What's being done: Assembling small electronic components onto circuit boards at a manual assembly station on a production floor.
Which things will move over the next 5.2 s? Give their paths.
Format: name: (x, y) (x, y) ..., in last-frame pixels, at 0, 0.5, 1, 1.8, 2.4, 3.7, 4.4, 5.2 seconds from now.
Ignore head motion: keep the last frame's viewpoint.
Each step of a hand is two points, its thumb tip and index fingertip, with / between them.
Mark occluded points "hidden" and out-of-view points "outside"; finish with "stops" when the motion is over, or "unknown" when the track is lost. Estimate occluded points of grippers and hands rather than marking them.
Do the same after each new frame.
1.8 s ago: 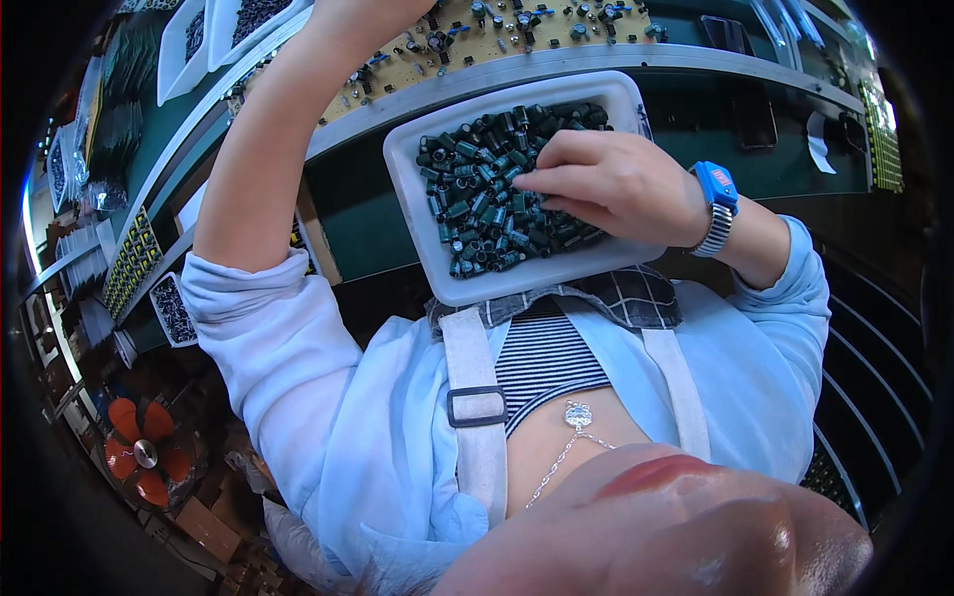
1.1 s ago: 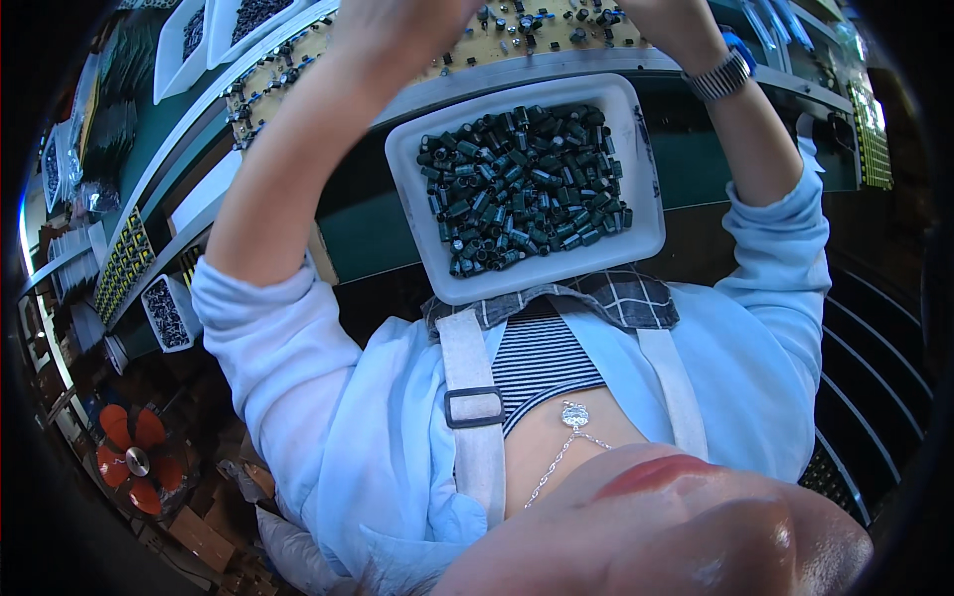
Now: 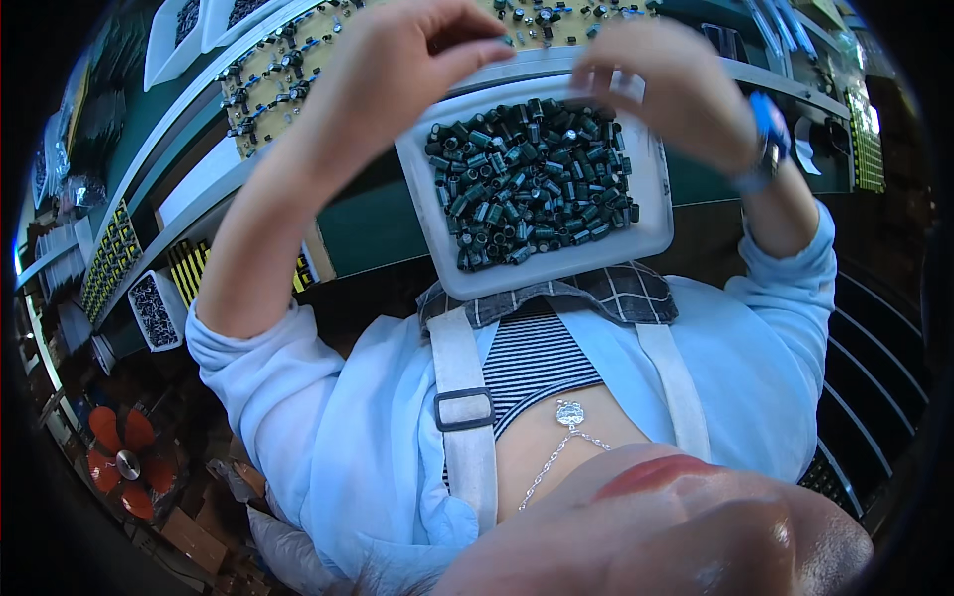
left hand: (496, 68)/(510, 43) (481, 31)/(473, 24) (492, 38)/(471, 32) (511, 220)/(520, 210) (525, 215)/(544, 196) (480, 279)/(461, 268) (483, 217)/(488, 211) (359, 61)/(359, 44)
right hand: (587, 91)/(577, 70) (569, 213)/(553, 192) (562, 203)/(550, 190) outside outside outside (610, 96)/(605, 77) (558, 194)/(540, 179)

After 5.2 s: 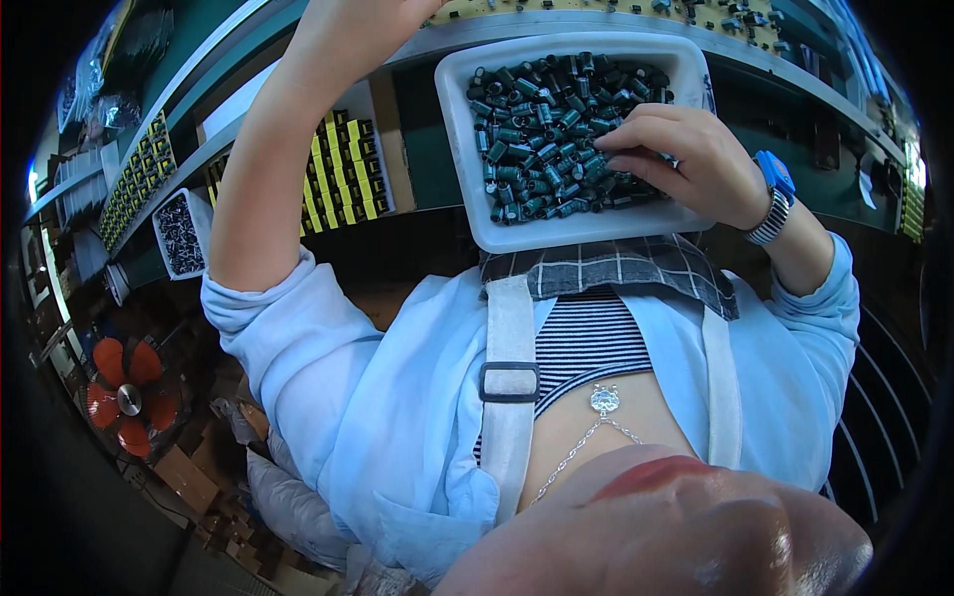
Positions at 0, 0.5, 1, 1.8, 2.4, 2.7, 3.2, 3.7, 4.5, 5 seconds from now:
left hand: (446, 0)/outside (458, 11)/outside (453, 12)/outside (558, 175)/(563, 168) (556, 156)/(595, 139) (555, 145)/(590, 127) (499, 16)/outside outside outside (576, 171)/(584, 161)
right hand: (625, 165)/(610, 147) (630, 148)/(614, 126) (638, 87)/(618, 57) outside outside outside (606, 15)/outside (632, 180)/(613, 157) outside outside

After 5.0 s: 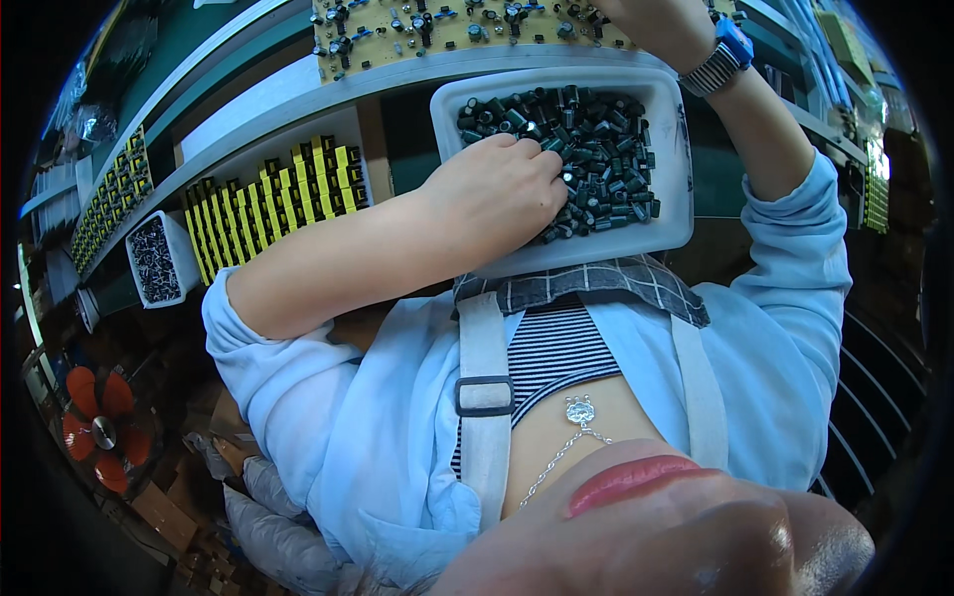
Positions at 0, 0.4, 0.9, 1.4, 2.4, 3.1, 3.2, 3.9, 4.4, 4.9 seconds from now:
left hand: (530, 201)/(538, 190) (523, 73)/(522, 57) (457, 7)/outside outside outside (504, 78)/(523, 51) (528, 174)/(541, 155) (551, 210)/(551, 201) (480, 120)/(509, 93) (378, 43)/(381, 31)
right hand: outside outside outside outside (580, 198)/(562, 180) outside outside outside outside (604, 225)/(588, 205)

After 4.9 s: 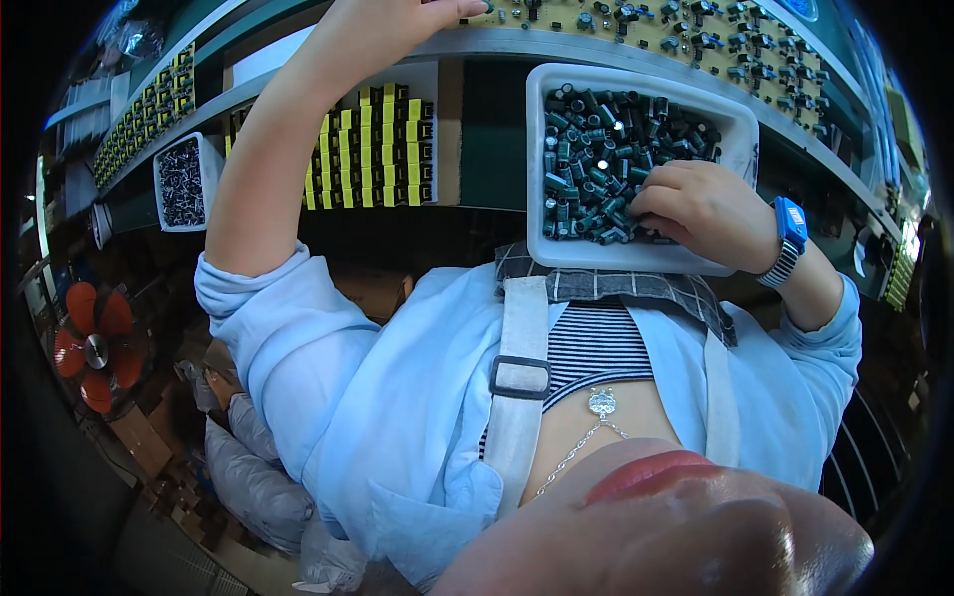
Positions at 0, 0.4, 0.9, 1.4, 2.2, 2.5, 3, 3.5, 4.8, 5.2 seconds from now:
white plastic tray of green capacitors: (637, 170) (637, 170) (637, 170) (637, 170) (637, 170) (637, 170) (637, 170) (637, 170) (459, 6) outside
left hand: (481, 6)/outside (484, 11)/outside (520, 36)/(524, 20) (631, 200)/(631, 189) (651, 190)/(676, 179) outside outside outside (321, 70)/(356, 37) outside
right hand: (652, 231)/(643, 209) (650, 211)/(641, 193) (649, 38)/(632, 13) outside outside (664, 163)/(651, 143) (652, 215)/(644, 195) unknown

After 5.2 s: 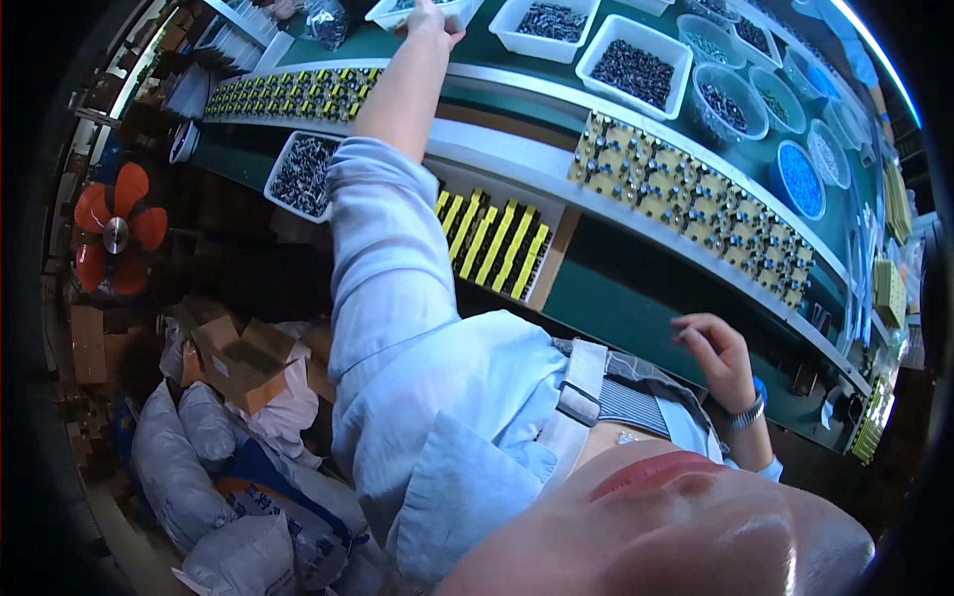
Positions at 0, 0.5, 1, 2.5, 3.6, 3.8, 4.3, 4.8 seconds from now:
white plastic tray of green capacitors: (423, 6) hidden hidden (479, 47) stops
cardboard tray of yellow transformers: (465, 235) (465, 235) (449, 233) (667, 339) (655, 359) stops
tan circuit board panel: (701, 206) (701, 206) (701, 206) (701, 206) (730, 276) (745, 284) stops
left hand: outside (409, 10)/(420, 11) (339, 222)/(339, 219) (579, 330)/(580, 310) (641, 246)/(626, 196) (658, 260)/(648, 206) (624, 295)/(643, 277) (610, 289)/(634, 275)
right hand: (688, 337)/(679, 333) (657, 336)/(645, 328) (551, 308)/(550, 230) (729, 377)/(755, 337) (749, 296)/(749, 276) (778, 282)/(777, 261) (743, 306)/(740, 286) (717, 351)/(713, 333)

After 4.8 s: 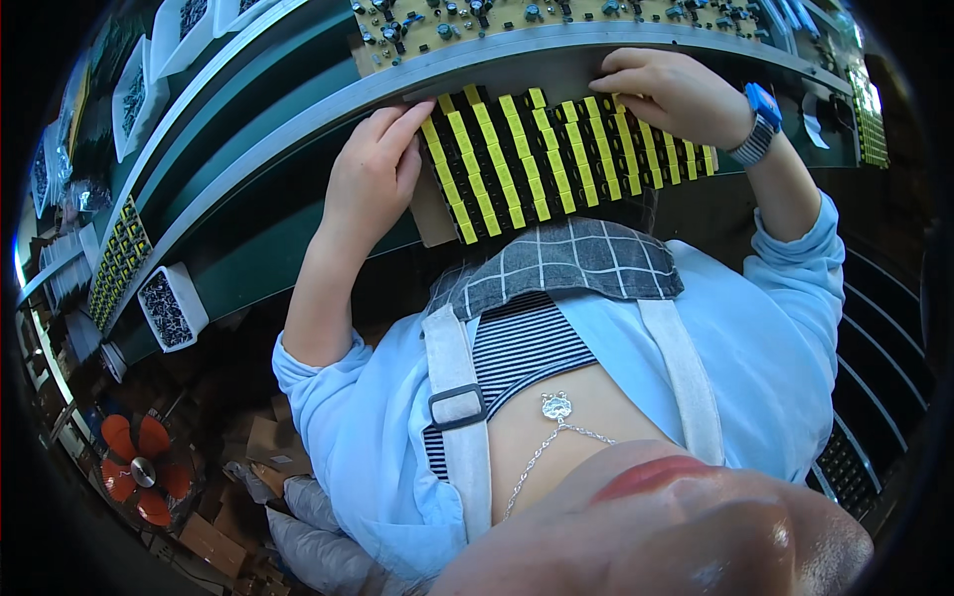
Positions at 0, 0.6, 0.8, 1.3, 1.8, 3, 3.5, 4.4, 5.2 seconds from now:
small yellow and black transformer: (423, 115) (408, 118) (393, 109) (398, 41) (403, 40) hidden (409, 37) stops
small yellow and black transformer: (605, 83) (598, 52) (594, 40) (582, 1) stops
small yellow and black transformer: (535, 98) (535, 98) (535, 98) (532, 99) (535, 93) hidden (496, 12) stops
left hand: (416, 142)/(425, 104) (408, 136)/(409, 107) (394, 132)/(389, 95) (402, 47)/outside (395, 39)/outside (444, 123)/(451, 94) (434, 119)/(433, 88) (376, 29)/outside (386, 1)/outside
right hand: (620, 98)/(598, 79) (596, 4)/outside (586, 4)/outside (566, 113)/(532, 84) (552, 108)/(530, 78) (514, 20)/outside (525, 114)/(503, 90) outside (509, 101)/(458, 94)

